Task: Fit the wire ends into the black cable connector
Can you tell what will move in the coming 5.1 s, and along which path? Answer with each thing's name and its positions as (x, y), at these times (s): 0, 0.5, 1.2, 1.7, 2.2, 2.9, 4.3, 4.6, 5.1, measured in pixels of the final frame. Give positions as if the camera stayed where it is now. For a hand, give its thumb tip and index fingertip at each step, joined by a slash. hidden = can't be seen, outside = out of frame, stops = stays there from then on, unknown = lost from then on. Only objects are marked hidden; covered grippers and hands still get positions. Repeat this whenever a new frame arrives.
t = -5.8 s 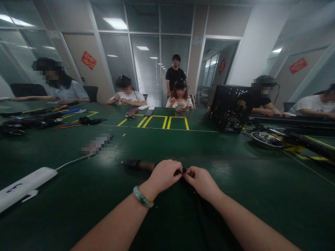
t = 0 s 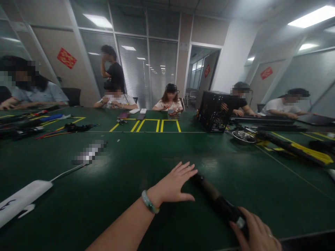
black cylindrical tool with cable: (220, 201) (187, 203) (167, 178) (155, 168) (152, 167) stops
left hand: (195, 201)/(198, 171) (198, 224)/(206, 201) (180, 189)/(187, 176) (167, 174)/(171, 163) (170, 174)/(172, 161) (177, 169)/(177, 167) stops

